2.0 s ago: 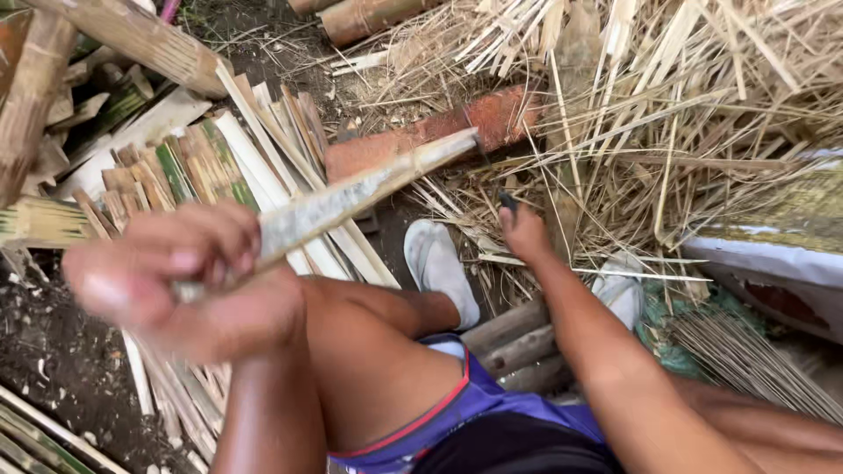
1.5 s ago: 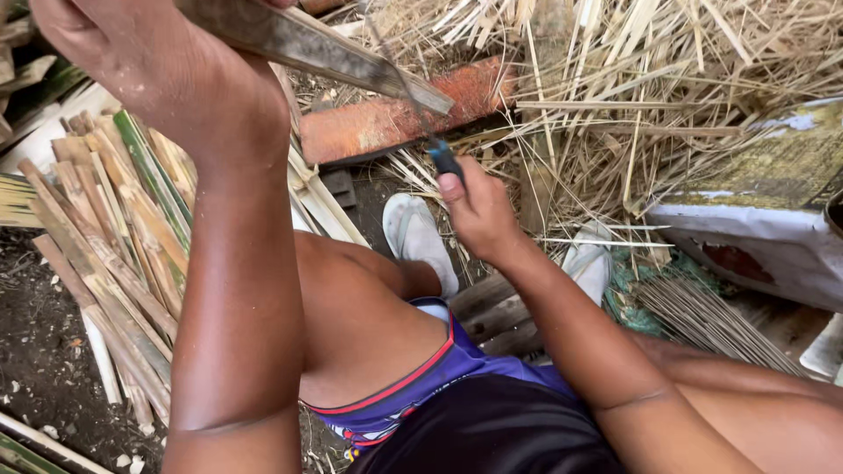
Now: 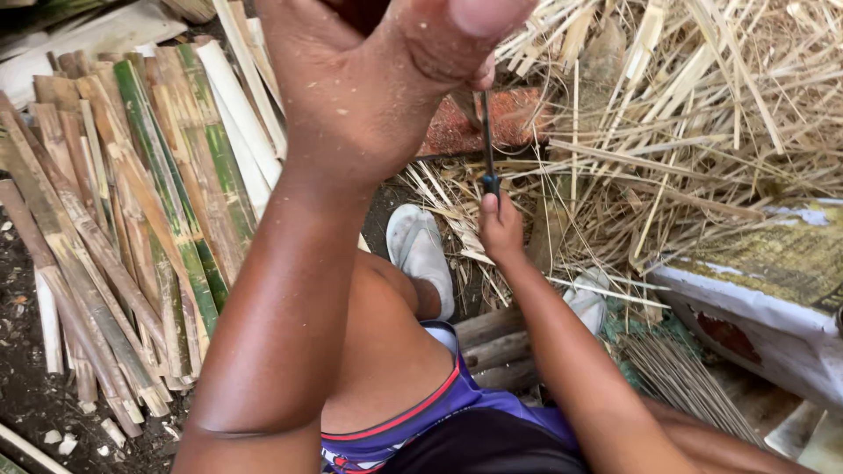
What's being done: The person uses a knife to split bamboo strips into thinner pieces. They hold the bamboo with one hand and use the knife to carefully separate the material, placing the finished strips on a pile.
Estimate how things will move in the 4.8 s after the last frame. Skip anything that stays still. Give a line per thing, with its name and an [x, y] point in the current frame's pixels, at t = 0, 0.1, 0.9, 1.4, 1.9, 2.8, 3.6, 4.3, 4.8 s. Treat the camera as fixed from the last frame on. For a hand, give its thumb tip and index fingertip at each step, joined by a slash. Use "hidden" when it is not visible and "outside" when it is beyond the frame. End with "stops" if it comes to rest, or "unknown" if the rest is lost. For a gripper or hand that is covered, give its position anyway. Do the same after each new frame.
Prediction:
long knife with black and blue handle: [487, 145] [493, 158] [493, 158] [519, 155] [495, 141] [535, 154] [522, 148] [508, 184] [496, 147]
pale bamboo strip with gray patches: [464, 99] [457, 94] [477, 28] hidden hidden hidden hidden hidden hidden
cream bamboo strip: [240, 138] [240, 138] [240, 138] [240, 138] [226, 259] [378, 365] [618, 297] [594, 268] [554, 170]
left hand: outside/[476, 26] outside/[471, 22] [513, 27]/[486, 19] [253, 105]/[223, 90] [303, 234]/[269, 216] outside/[317, 2] [578, 239]/[576, 230] [556, 275]/[538, 260] [390, 72]/[409, 88]
right hand: [487, 196]/[484, 209] [494, 202]/[498, 217] [495, 204]/[495, 223] [521, 223]/[510, 238] [495, 241]/[500, 233] [526, 226]/[544, 212] [536, 272]/[554, 245] [517, 245]/[534, 239] [498, 201]/[513, 202]

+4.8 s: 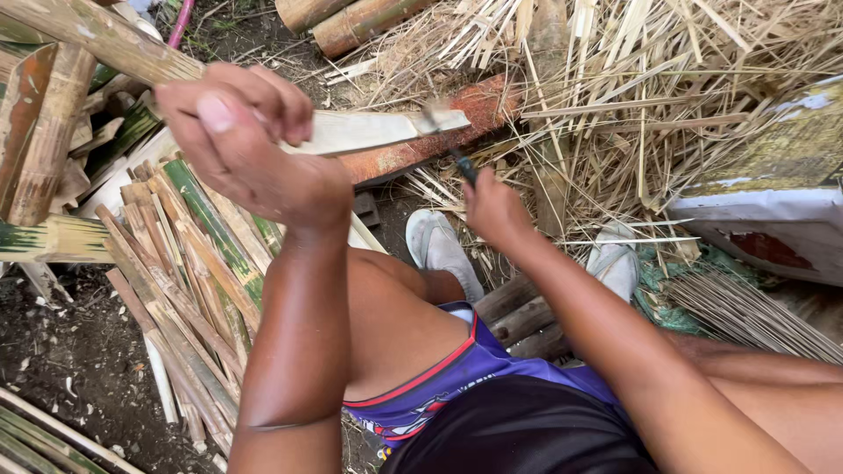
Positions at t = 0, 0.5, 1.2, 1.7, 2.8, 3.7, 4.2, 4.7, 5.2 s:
long knife with black and blue handle: [448, 142] [484, 150] [405, 108] [392, 159] [398, 136] [418, 91] [426, 112] [488, 142] [428, 101]
cream bamboo strip: [336, 132] [316, 97] [372, 82] [348, 92] [230, 16] outside outside [140, 31] [118, 34]
left hand: [208, 105]/[244, 112] [126, 111]/[162, 123] [209, 116]/[230, 123] [141, 106]/[173, 120] [78, 32]/[151, 18] outside/[241, 23] outside/[251, 24] outside [268, 3]/outside
right hand: [465, 188]/[481, 185] [493, 184]/[509, 181] [450, 207]/[466, 193] [455, 211]/[462, 196] [426, 196]/[435, 172] [449, 192]/[462, 181] [467, 202]/[477, 186] [502, 195]/[516, 192] [456, 187]/[470, 183]

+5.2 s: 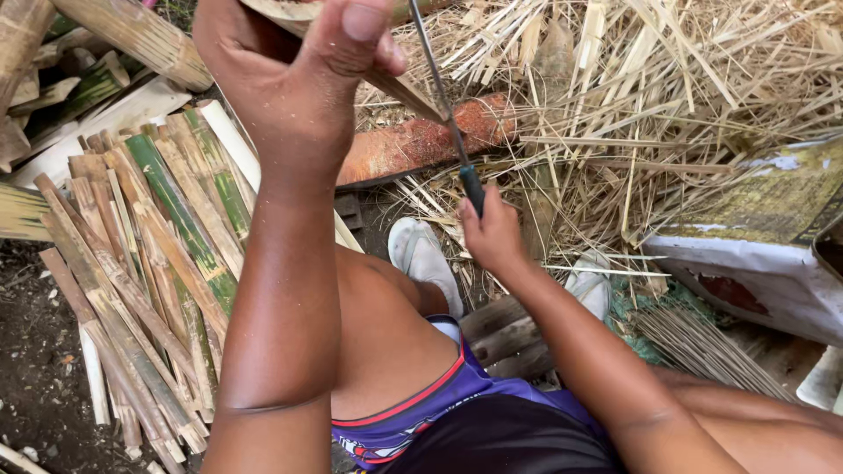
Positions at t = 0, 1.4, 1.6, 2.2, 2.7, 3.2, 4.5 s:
long knife with black and blue handle: [445, 112] [483, 142] [485, 152] [496, 149] [457, 146] [417, 176] [406, 177]
cream bamboo strip: [371, 74] [397, 30] [425, 128] [359, 44] [368, 105] [391, 157] [391, 152]
left hand: [368, 9]/[361, 2] outside [391, 91]/[417, 92] [387, 45]/[397, 39] [309, 24]/[322, 30] [179, 172]/[236, 183] [244, 164]/[265, 172]
right hand: [463, 202]/[475, 199] [493, 203]/[504, 205] [500, 217]/[512, 218] [508, 216]/[519, 205] [477, 222]/[486, 199] [449, 235]/[461, 210] [452, 245]/[458, 224]

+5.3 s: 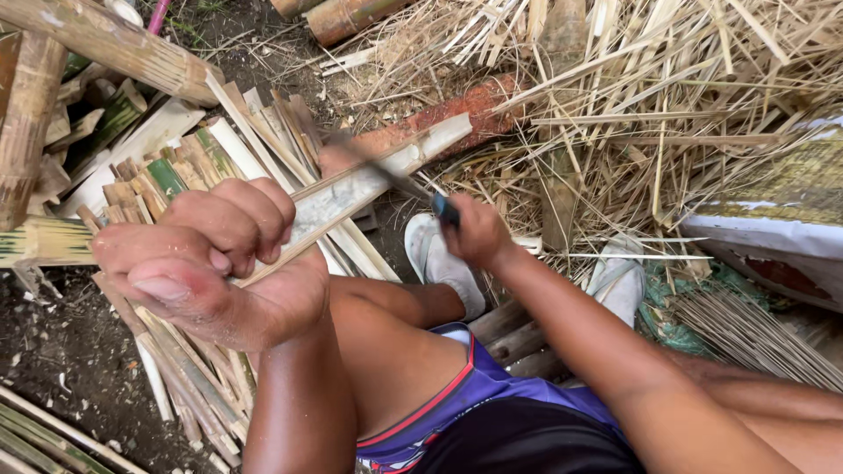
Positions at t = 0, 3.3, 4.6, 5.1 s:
long knife with black and blue handle: [393, 178] [469, 138] [476, 161] [449, 147]
cream bamboo strip: [342, 195] [287, 135] hidden hidden
wide cream bamboo strip: [244, 158] [244, 158] [244, 158] [252, 277]
left hand: [160, 274]/[193, 258] [197, 48]/[253, 70] unknown
right hand: [446, 220]/[452, 199] [492, 206]/[506, 203] [501, 222]/[514, 222] [505, 237]/[511, 223]

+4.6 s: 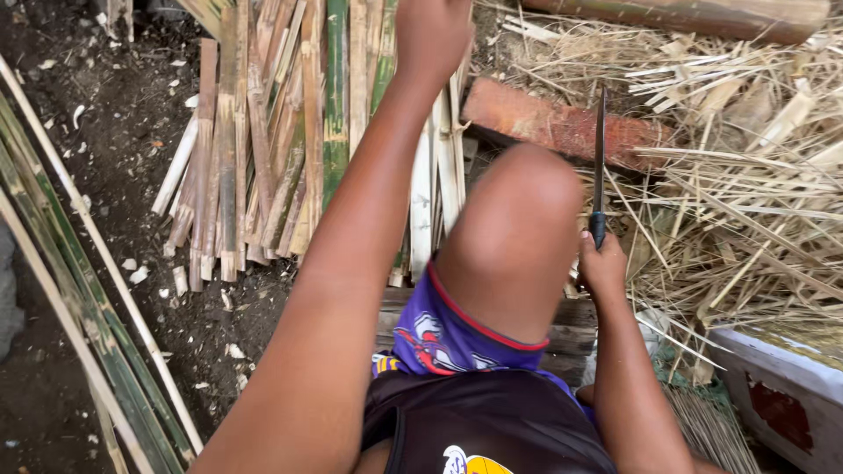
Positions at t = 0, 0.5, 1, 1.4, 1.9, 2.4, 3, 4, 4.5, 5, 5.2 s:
long knife with black and blue handle: [599, 171] [579, 145] [590, 159] [727, 221] [744, 210] [707, 133] [738, 137] [791, 82] [820, 85] [686, 99] [659, 124]
wide cream bamboo strip: [421, 178] [420, 132] [420, 100] outside outside outside outside outside outside outside [840, 29]
right hand: [584, 236]/[589, 243] [572, 251]/[581, 244] [584, 257]/[600, 245] [675, 262]/[673, 274] [684, 293]/[684, 291] [669, 206]/[683, 213] [699, 211]/[701, 216] [708, 225]/[717, 224] [711, 224]/[710, 224] [666, 189]/[687, 185] [629, 190]/[646, 192]

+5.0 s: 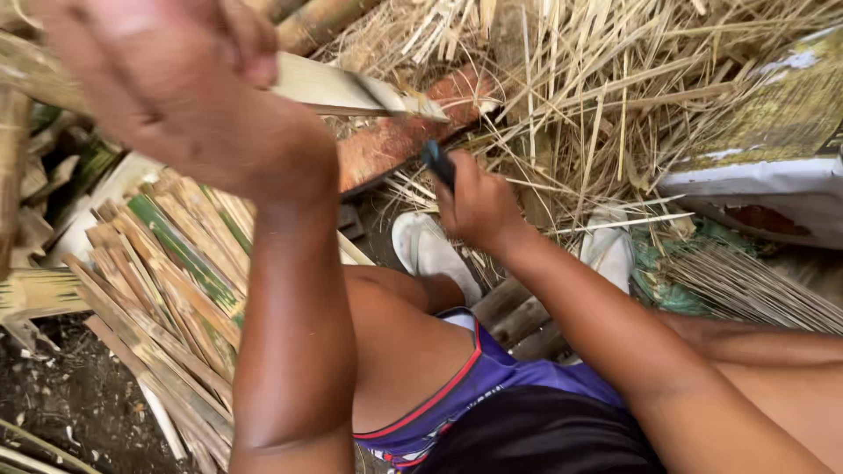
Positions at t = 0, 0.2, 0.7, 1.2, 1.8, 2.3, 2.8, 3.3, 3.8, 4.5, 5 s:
long knife with black and blue handle: [395, 118] [410, 136] [393, 168] [471, 187] [366, 168] [441, 167] [390, 157] [394, 143] [457, 157] [408, 158] [432, 133]
wide cream bamboo strip: [310, 83] [282, 128] [243, 163] [196, 130] [188, 145] [193, 128] [226, 123] [214, 128] [216, 118] [254, 128] [244, 136]
left hand: [153, 60]/[208, 53] [76, 100]/[142, 107] [18, 222]/[104, 185] [12, 200]/[115, 161] [24, 206]/[111, 160] [18, 185]/[98, 141] [64, 161]/[132, 120] [12, 158]/[75, 106] [20, 124]/[115, 75] [175, 115]/[228, 102] [153, 121]/[205, 106]
right hand: [443, 181]/[458, 164] [435, 192]/[451, 181] [447, 196]/[454, 183] [484, 234]/[494, 215] [408, 227]/[419, 205] [451, 205]/[461, 199] [428, 243]/[441, 231] [428, 221]/[444, 210] [482, 211]/[496, 207] [447, 233]/[456, 210] [468, 212]/[484, 205]

